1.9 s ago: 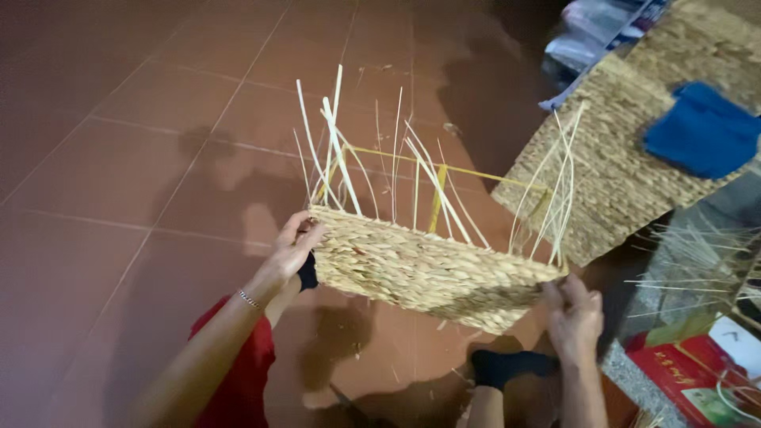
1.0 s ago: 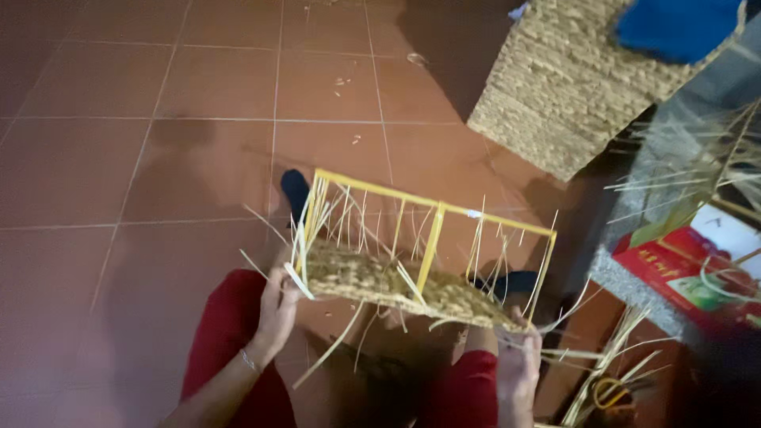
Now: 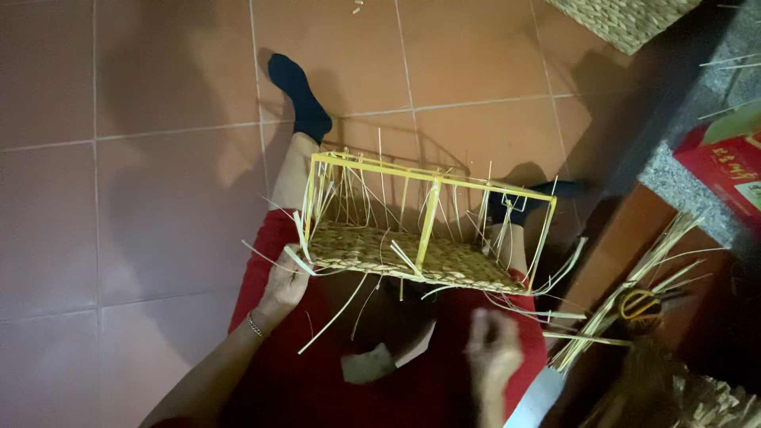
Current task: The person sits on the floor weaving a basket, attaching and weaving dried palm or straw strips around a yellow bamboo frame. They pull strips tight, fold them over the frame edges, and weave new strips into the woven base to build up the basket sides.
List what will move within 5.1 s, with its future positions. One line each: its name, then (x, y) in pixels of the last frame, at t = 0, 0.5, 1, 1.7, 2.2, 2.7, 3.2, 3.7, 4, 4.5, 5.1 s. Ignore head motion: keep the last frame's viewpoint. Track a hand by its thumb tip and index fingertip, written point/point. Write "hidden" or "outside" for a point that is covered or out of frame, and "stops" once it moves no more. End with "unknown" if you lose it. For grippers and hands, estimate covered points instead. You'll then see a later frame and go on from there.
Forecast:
partly woven basket with yellow frame: (422, 232) (427, 221) (425, 237) (429, 236) (427, 235) (427, 236) (426, 226) (431, 198) (431, 188) (427, 194) (453, 200)
left hand: (309, 263)/(309, 255) (320, 274)/(309, 259) (370, 292)/(365, 263) (374, 288)/(383, 278) (370, 290)/(382, 280) (382, 286)/(382, 275) (381, 251)/(367, 245) (392, 208)/(374, 204) (381, 182)/(361, 168) (318, 219)/(314, 215) (344, 192)/(339, 198)
right hand: (482, 310)/(491, 313) (403, 271)/(401, 287) (398, 300)/(398, 306) (405, 314)/(407, 298) (406, 330)/(405, 340) (404, 326)/(412, 308) (412, 243)/(415, 246) (415, 231)/(426, 209) (436, 279)/(444, 263) (522, 256)/(540, 238) (529, 269)/(546, 268)

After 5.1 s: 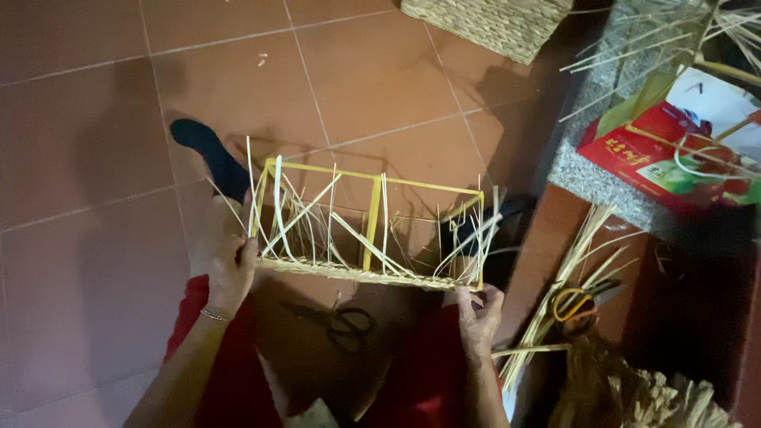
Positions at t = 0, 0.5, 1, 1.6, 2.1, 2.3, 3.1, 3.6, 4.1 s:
left hand: (254, 243)/(251, 250) (264, 232)/(262, 223) (269, 255)/(247, 233) (379, 309)/(390, 262) (394, 307)/(393, 269) (393, 297)/(397, 257) (356, 294)/(354, 271) (301, 300)/(306, 280) (275, 269)/(273, 241)
right hand: (462, 288)/(480, 283) (461, 268)/(472, 264) (453, 303)/(477, 298) (391, 303)/(395, 269) (391, 297)/(400, 276) (394, 307)/(401, 278) (395, 291)/(407, 271) (399, 334)/(397, 316) (315, 298)/(287, 271)

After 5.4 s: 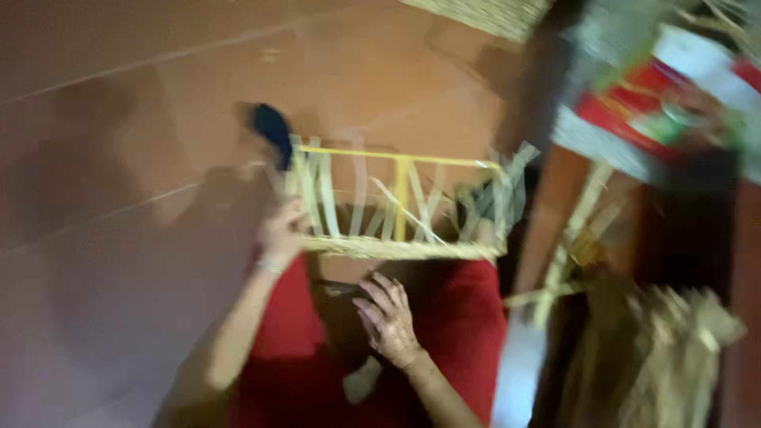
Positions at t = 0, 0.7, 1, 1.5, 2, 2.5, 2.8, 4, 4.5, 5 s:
partly woven basket with yellow frame: (398, 212) (371, 224) (364, 222) (365, 221) (364, 221) (380, 232) stops
small tied bundle of dried straw: (696, 369) (696, 369) (696, 369) outside outside outside outside (555, 410) (543, 395) (536, 398)
left hand: (308, 211)/(306, 198) (275, 261)/(273, 252) (280, 256)/(275, 250) (285, 247)/(282, 241) (276, 252)/(275, 248) (437, 373)/(445, 344) (473, 365)/(474, 337) (472, 348)/(470, 349) (482, 349)/(468, 352) (477, 373)/(464, 375)
right hand: (361, 311)/(355, 298) (586, 395)/(618, 398) (561, 370)/(619, 381) (646, 376)/(699, 399) outside (477, 382)/(538, 376) (482, 393)/(500, 371) (496, 368)/(517, 367) (483, 342)/(517, 323) (478, 336)/(502, 324)

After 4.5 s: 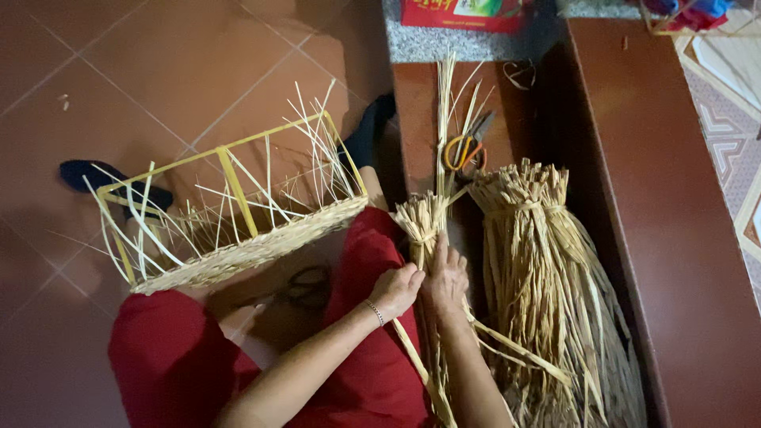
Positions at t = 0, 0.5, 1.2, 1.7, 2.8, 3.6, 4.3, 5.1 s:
small tied bundle of dried straw: (438, 285) (432, 291) (440, 311) (435, 313) (425, 322) stops
long flat dried straw strip: hidden hidden hidden hidden (411, 285) (412, 277) (411, 277) (405, 269)
left hand: (423, 271)/(413, 281) (428, 295)/(418, 304) (428, 272)/(424, 249) (417, 277)/(423, 278) (412, 274)/(413, 261) (402, 282)/(404, 278) (399, 288)/(395, 280) (391, 279)/(393, 274)
right hand: (426, 264)/(446, 229) (419, 261)/(437, 237) (441, 280)/(433, 274) (413, 306)/(437, 288) (422, 309)/(427, 277) (409, 309)/(426, 271) (405, 304)/(422, 270) (417, 299)/(423, 270)

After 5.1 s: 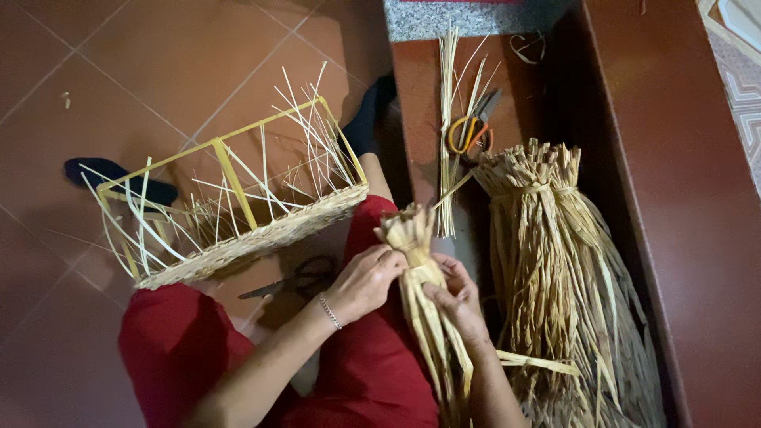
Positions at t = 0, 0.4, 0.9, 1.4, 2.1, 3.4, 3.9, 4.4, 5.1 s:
partly woven basket with yellow frame: (238, 199) (238, 199) (238, 199) (238, 199) (238, 199) (238, 173) stops
small tied bundle of dried straw: (430, 309) (447, 318) (460, 311) (465, 284) (458, 247) hidden hidden hidden hidden
long flat dried straw strip: (413, 257) (384, 243) (426, 229) (399, 234) (355, 258) (210, 222) (205, 215) (185, 217) (171, 226)
left hand: (398, 267)/(400, 263) (377, 238)/(381, 239) (418, 200)/(423, 196) (368, 241)/(370, 235) (354, 270)/(351, 251) (170, 218)/(180, 205) (169, 214)/(173, 213) (143, 232)/(142, 241) (122, 252)/(124, 256)
right hand: (426, 287)/(432, 257) (454, 307)/(438, 264) (454, 284)/(463, 256) (466, 258)/(493, 247) (373, 283)/(378, 272) (205, 240)/(212, 239) (205, 223)/(209, 217) (198, 214)/(208, 208) (153, 205)/(172, 196)

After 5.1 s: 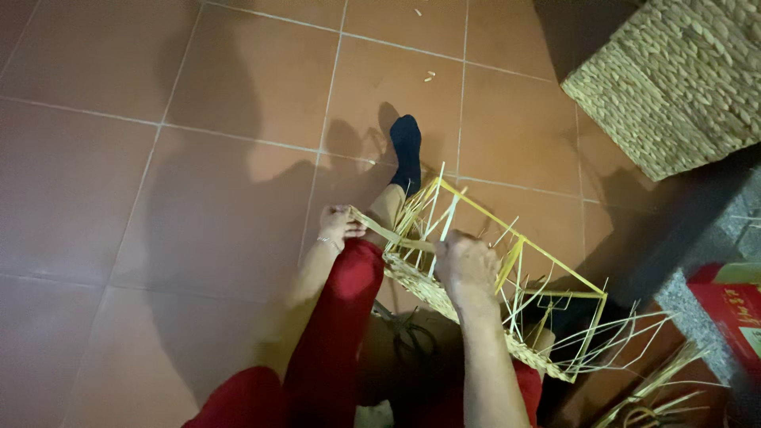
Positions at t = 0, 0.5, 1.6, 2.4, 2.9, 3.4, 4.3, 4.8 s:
long flat dried straw strip: (404, 243) (375, 237) (396, 268) (402, 260) (409, 265) (408, 275) (432, 301) (418, 220)
left hand: (349, 204)/(344, 204) (307, 195)/(306, 196) (394, 255)/(394, 246) (396, 247)/(396, 238) (400, 258)/(399, 253) (408, 244)/(403, 241) (395, 281)/(411, 272) (409, 251)/(407, 242)
right hand: (437, 244)/(447, 249) (415, 260)/(418, 257) (397, 279)/(405, 278) (403, 274)/(404, 261) (426, 268)/(430, 262) (424, 301)/(426, 286) (446, 329)/(450, 310) (419, 262)/(424, 246)

